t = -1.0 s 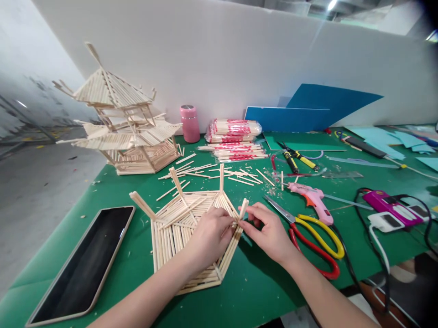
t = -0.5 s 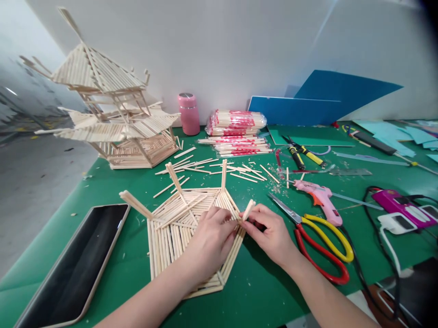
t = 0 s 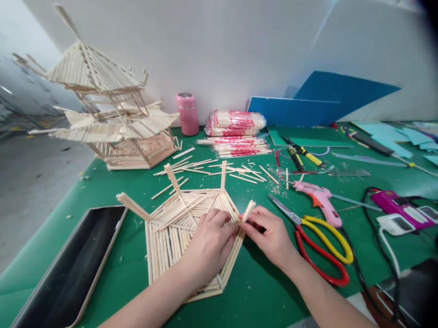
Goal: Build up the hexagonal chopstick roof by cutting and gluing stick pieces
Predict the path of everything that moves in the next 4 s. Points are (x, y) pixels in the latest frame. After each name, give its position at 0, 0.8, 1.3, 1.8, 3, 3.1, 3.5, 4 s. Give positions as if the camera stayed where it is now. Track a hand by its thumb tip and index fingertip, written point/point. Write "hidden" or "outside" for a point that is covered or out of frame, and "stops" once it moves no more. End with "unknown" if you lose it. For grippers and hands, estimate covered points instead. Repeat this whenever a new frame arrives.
hexagonal chopstick roof: (192, 239) (192, 239) (194, 236) (194, 236) (204, 236) (205, 235) (205, 231) (208, 225)
left hand: (232, 233)/(240, 233) (235, 228)/(241, 222) (249, 223)/(250, 228) (249, 229)/(246, 224) (187, 263)/(188, 242) (187, 249)/(186, 231) (197, 218)/(194, 225) (164, 274)/(166, 277)
right hand: (244, 224)/(239, 226) (270, 219)/(261, 208) (271, 219)/(261, 209) (270, 217)/(261, 206) (324, 222)/(320, 211) (326, 221)/(323, 211) (327, 205)/(330, 201) (336, 202)/(337, 197)

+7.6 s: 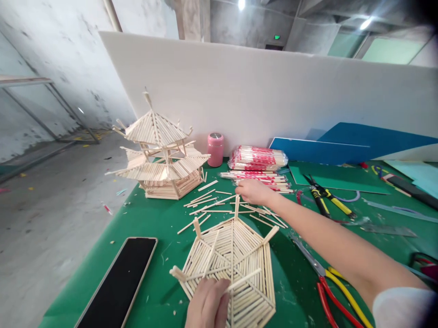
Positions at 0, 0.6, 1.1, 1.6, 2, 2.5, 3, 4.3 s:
long wooden chopstick: hidden (326, 239) (249, 249) (274, 278) (283, 297) (286, 298) (287, 294) (281, 290)
short wooden stick piece: hidden (234, 271) (242, 279) (254, 322) (269, 319) (270, 325) (270, 321) (265, 325)
right hand: (239, 195)/(238, 193) (300, 291)/(298, 298) (249, 316)/outside (266, 302)/(255, 294) (272, 298)/(258, 299) (277, 296)/(263, 294) (278, 294)/(268, 298) (277, 300)/(268, 309)

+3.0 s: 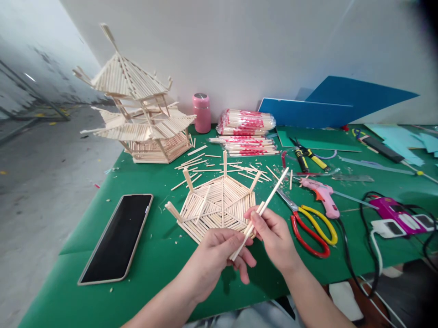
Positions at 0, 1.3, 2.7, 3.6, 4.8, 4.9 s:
red and yellow scissors: (306, 220) (306, 220) (306, 220) (305, 221) (287, 246) (285, 242)
long wooden chopstick: (261, 214) (257, 214) (263, 230) (252, 231) (215, 208) (222, 216)
short wooden stick piece: (247, 231) (243, 235) (244, 243) (241, 239) (208, 235) (214, 241)
left hand: (247, 234)/(254, 247) (247, 238)/(252, 253) (256, 243)/(253, 265) (243, 244)/(245, 266) (218, 216)/(224, 228) (223, 219)/(228, 232)
right hand: (254, 215)/(246, 220) (253, 218)/(246, 226) (251, 239)/(244, 251) (320, 226)/(314, 222) (288, 260)/(287, 236) (287, 257)/(284, 235)

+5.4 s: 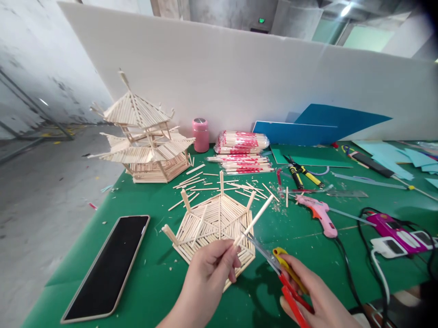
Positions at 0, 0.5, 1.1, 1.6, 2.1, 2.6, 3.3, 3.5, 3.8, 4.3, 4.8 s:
red and yellow scissors: (284, 274) (291, 271) (294, 258) (287, 246) (289, 253) (283, 250) (301, 236) (306, 231) (309, 227) (305, 228) (304, 231)
long wooden chopstick: (243, 236) (241, 227) (261, 245) (262, 241) (259, 251) (257, 256) (273, 242) (277, 241) (277, 243) (274, 249) (274, 257)
short wooden stick piece: (231, 250) (227, 238) hidden hidden hidden (242, 276) (256, 264) (260, 264) (262, 265) (263, 273) (262, 285)
left hand: (239, 246)/(241, 269) (234, 246)/(240, 256) (246, 261)/(251, 247) (251, 254)/(254, 242) (260, 258)/(261, 277) (267, 259)/(267, 275) (269, 255)/(271, 270) (265, 263)/(272, 278) (263, 306)/(269, 267) (261, 321)/(277, 298) outside/(283, 309)
right hand: (283, 293)/(274, 263) (290, 288)/(286, 267) (264, 252)/(270, 247) (262, 241)/(269, 237) (260, 250)/(268, 242) (260, 249)/(269, 238) (273, 236)/(281, 225) (280, 232)/(286, 219) (283, 231)/(288, 219) (280, 232)/(282, 220) (282, 237)/(280, 222)

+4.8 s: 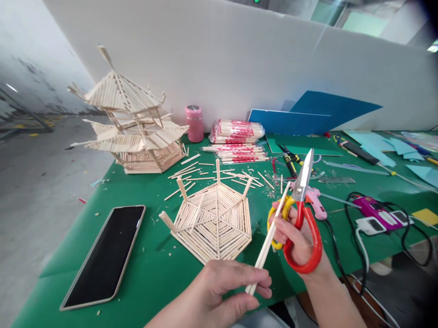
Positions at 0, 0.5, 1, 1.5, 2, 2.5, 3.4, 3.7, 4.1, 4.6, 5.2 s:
red and yellow scissors: (298, 210) (299, 215) (299, 216) (302, 218) (302, 209) (303, 211) (281, 249) (280, 250) (281, 249) (282, 257) (268, 248)
long wooden chopstick: (270, 237) (272, 243) (272, 245) (270, 241) (270, 229) (269, 227) (258, 243) (257, 243) (254, 241) (222, 234) (202, 238)
short wooden stick piece: (259, 261) (262, 269) (262, 273) (257, 266) (255, 249) (252, 247) hidden hidden hidden (214, 261) (194, 266)
left hand: (259, 304)/(278, 279) (263, 312)/(285, 287) (264, 314)/(283, 293) (256, 300)/(276, 285) (249, 284)/(251, 242) (252, 261)/(255, 260) (259, 250)/(265, 270) (263, 250)/(268, 268) (258, 247)/(261, 266) (229, 240)/(234, 256) (210, 241)/(212, 255)
right hand: (277, 219)/(275, 206) (279, 222)/(275, 210) (279, 224)/(274, 212) (279, 223)/(279, 210) (277, 215)/(282, 204) (275, 216)/(281, 205) (257, 244)/(262, 237) (257, 245)/(262, 233) (260, 247)/(265, 237) (275, 271)/(276, 249) (270, 255)/(266, 235)

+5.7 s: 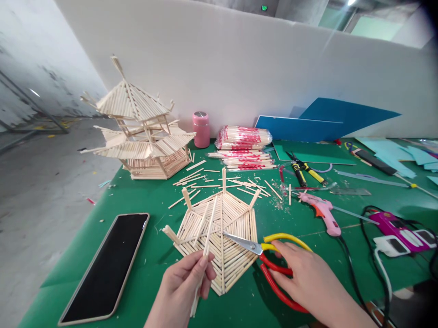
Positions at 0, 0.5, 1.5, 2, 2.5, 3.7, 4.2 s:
red and yellow scissors: (271, 258) (285, 262) (285, 269) (291, 270) (293, 274) (288, 302) (289, 301)
long wooden chopstick: (206, 253) (218, 243) (252, 243) (260, 241) (262, 245) (266, 265) (269, 269)
short wooden stick piece: (197, 286) (209, 274) (240, 262) (243, 265) (244, 267) hidden hidden
left hand: (213, 255)/(216, 269) (223, 249)/(227, 267) (255, 249)/(259, 272) (265, 246)/(265, 273) (268, 248)/(265, 277) (263, 272)/(254, 305) (263, 277)/(254, 309)
right hand: (274, 264)/(268, 241) (285, 273)/(281, 249) (288, 290)/(278, 252) (293, 285)/(275, 266) (293, 295)/(278, 268) (279, 315)/(273, 299) (277, 313)/(274, 296)

